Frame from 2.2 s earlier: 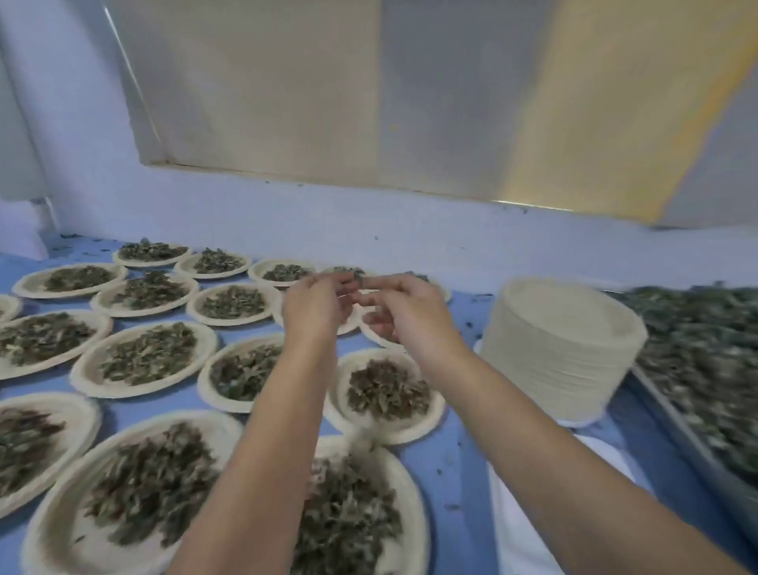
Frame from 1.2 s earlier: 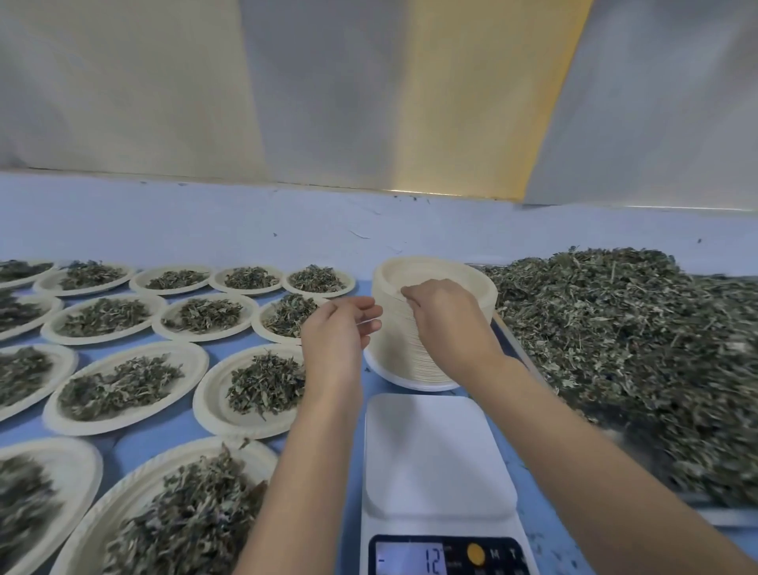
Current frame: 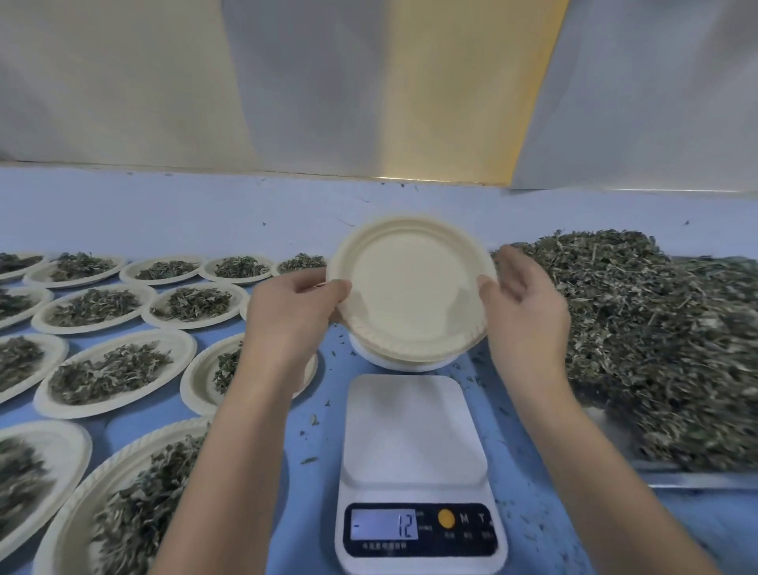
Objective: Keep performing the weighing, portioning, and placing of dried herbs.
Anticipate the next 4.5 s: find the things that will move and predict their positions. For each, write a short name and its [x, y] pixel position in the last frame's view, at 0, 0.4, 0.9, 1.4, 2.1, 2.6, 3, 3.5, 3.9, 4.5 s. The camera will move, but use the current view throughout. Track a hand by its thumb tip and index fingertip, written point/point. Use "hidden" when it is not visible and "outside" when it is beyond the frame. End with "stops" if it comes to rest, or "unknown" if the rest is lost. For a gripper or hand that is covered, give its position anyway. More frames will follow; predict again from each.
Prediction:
beige paper plate: [411, 288] [411, 377] [406, 418] stops
left hand: [344, 280]/[351, 273] [332, 348]/[335, 367] [344, 372]/[334, 392] [337, 343]/[323, 364] [498, 320]/[494, 339] [528, 315]/[534, 338] [536, 322]/[558, 340] [542, 308]/[563, 325] [525, 299]/[548, 313] [523, 305]/[548, 320]
right hand: [485, 276]/[497, 242] [466, 341]/[470, 334] [466, 362]/[496, 391] [487, 359]/[502, 387] [550, 365]/[512, 354] [583, 400]/[573, 423] [556, 382]/[532, 386] [578, 322]/[578, 324] [537, 334]/[548, 326] [509, 335]/[506, 329]

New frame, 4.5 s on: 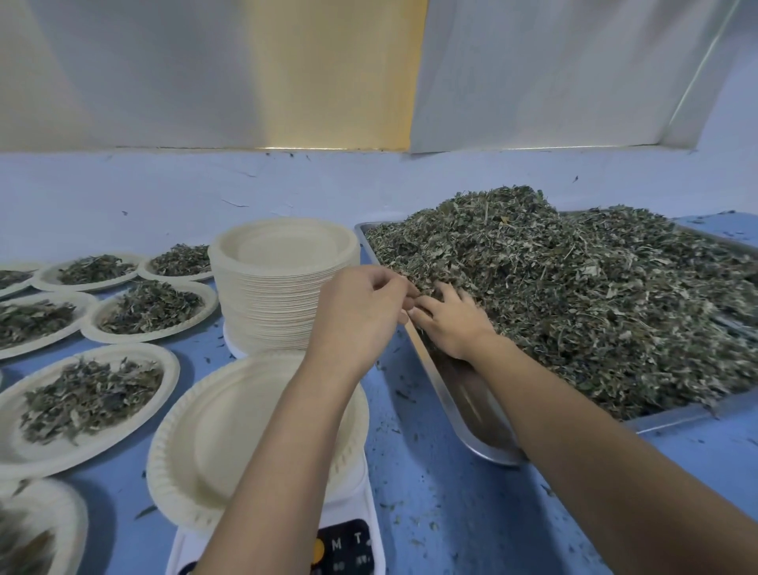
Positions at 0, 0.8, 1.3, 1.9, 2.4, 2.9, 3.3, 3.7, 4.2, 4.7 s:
handful of dried herbs: hidden hidden hidden [461, 298] [436, 236] [294, 287] [297, 360] [309, 407] stops
left hand: [399, 275]/[425, 289] [404, 288]/[430, 305] [400, 301]/[428, 313] [431, 293]/[436, 296] [373, 261]/[401, 265] [200, 310]/[246, 311] [172, 312]/[227, 301] [151, 306]/[204, 290] [152, 305]/[210, 290] [180, 303]/[230, 290]
right hand: [411, 308]/[411, 302] [421, 326]/[433, 314] [452, 307]/[448, 300] [496, 264]/[497, 254] [463, 218]/[446, 221] [283, 281]/[270, 266] [266, 360]/[243, 357] [253, 396]/[227, 375] [307, 358]/[247, 326] [301, 351]/[255, 334]

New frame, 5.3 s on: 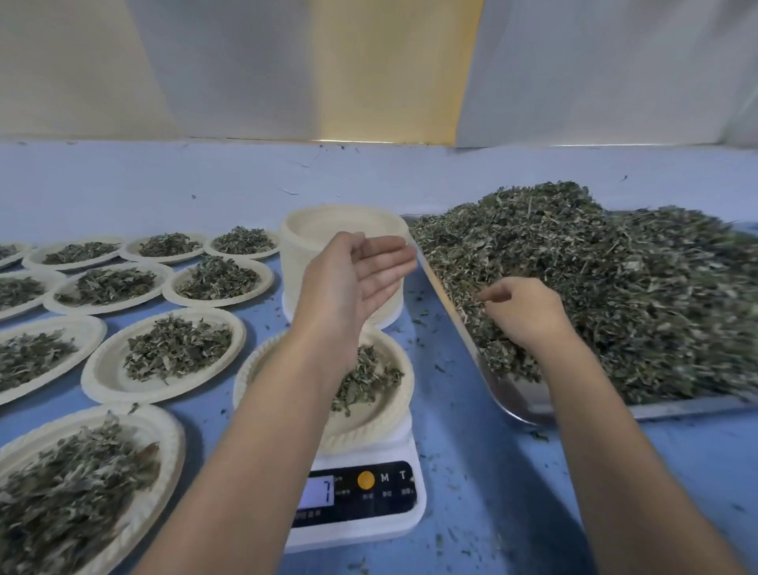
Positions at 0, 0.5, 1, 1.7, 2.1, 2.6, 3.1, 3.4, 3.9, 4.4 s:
beige paper plate: [326, 388] [326, 388] [326, 388] [326, 388] [326, 388] [326, 388] [327, 385] [315, 365] [202, 342] outside
handful of dried herbs: [359, 379] [359, 379] [359, 379] [359, 379] [359, 379] [359, 379] [354, 372] [347, 352] [258, 331] [56, 311]
left hand: [361, 239]/[404, 243] [384, 252]/[428, 254] [310, 242]/[354, 239] [239, 251]/[281, 244] [238, 258]/[282, 253] [233, 308]/[251, 289] [243, 323]/[259, 308] [256, 323]/[256, 302] [172, 316]/[173, 286] outside
right hand: [486, 303]/[475, 301] [507, 308]/[492, 302] [431, 254]/[427, 238] [325, 303]/[319, 298] [356, 291]/[342, 285] [393, 310]/[370, 299] [390, 314]/[366, 301] [383, 289]/[356, 275] [267, 253]/[250, 269] [97, 228]/[88, 216]

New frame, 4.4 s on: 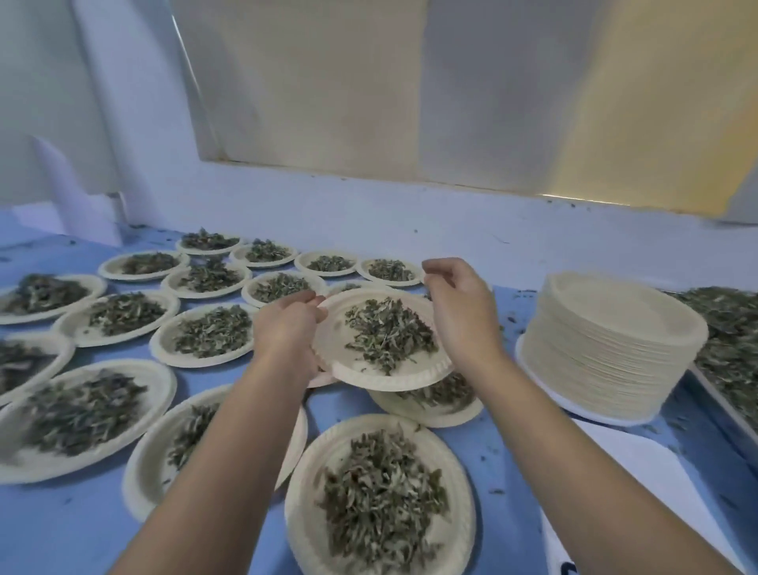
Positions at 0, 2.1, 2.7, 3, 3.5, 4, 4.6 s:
beige paper plate: [383, 338] outside outside hidden hidden hidden hidden
beige paper plate: [625, 308] [625, 308] [625, 308] [625, 308] [619, 308] [623, 303] [632, 276]
handful of dried herbs: [387, 331] outside outside hidden hidden hidden hidden
left hand: [322, 316]/[320, 291] outside [253, 250]/[267, 239] [444, 275]/[462, 261] [522, 304]/[548, 294] [541, 320]/[567, 315] [538, 312]/[551, 306]
right hand: [428, 272]/[419, 260] [104, 299]/[100, 300] [307, 266]/[295, 260] [484, 276]/[470, 279] [594, 310]/[582, 312] [611, 324]/[582, 310] [635, 326]/[611, 297]

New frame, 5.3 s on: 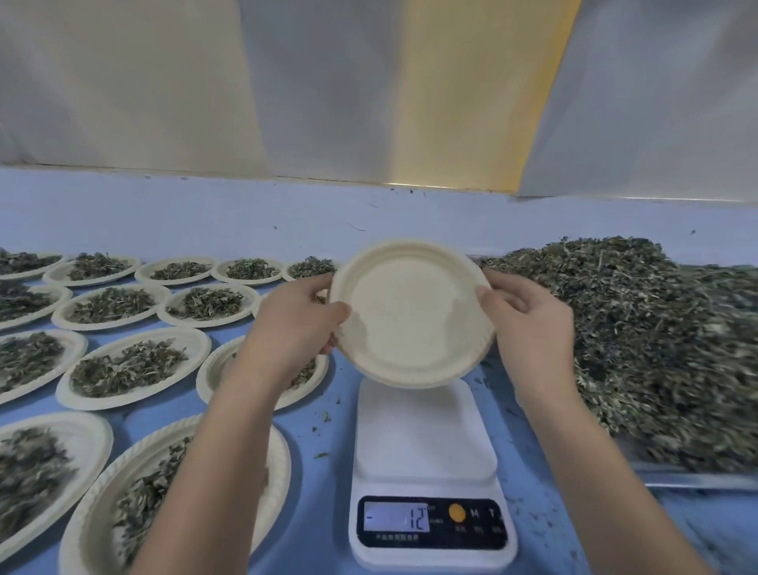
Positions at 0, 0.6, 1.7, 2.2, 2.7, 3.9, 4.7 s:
beige paper plate: [412, 313] [412, 403] [419, 418] stops
handful of dried herbs: hidden hidden hidden hidden hidden [558, 356] [422, 333]
left hand: [344, 306]/[360, 293] [363, 345]/[338, 386] [427, 328]/[416, 350] [541, 346]/[536, 371] [538, 326]/[544, 349] [497, 305]/[522, 323] [374, 288]/[400, 313]
right hand: [479, 290]/[480, 270] [476, 341]/[479, 370] [521, 339]/[517, 329] [537, 359]/[595, 369] [555, 332]/[571, 330] [586, 326]/[570, 332] [421, 288]/[412, 304]

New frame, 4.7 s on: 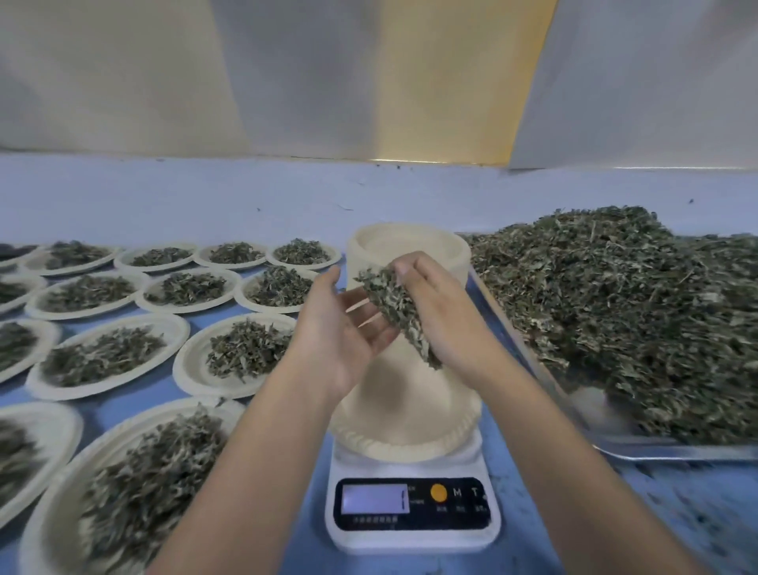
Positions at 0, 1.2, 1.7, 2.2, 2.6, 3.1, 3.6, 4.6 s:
handful of dried herbs: [397, 308] [384, 356] [392, 380] stops
small clump of dried herbs: hidden hidden [342, 311] [333, 307] [347, 309] [351, 309] [360, 305] [373, 293]
left hand: [349, 263]/[376, 289] [375, 309]/[388, 284] [336, 290]/[345, 278] [328, 284]/[337, 273] [344, 285]/[353, 274] [345, 286]/[355, 276] [352, 279]/[367, 270] [366, 278]/[381, 270]
right hand: [397, 262]/[388, 279] [381, 314]/[370, 297] [384, 334]/[367, 328] [387, 309]/[370, 305] [395, 295]/[379, 290] [408, 303]/[382, 288] [370, 294]/[364, 273] [418, 273]/[408, 267]

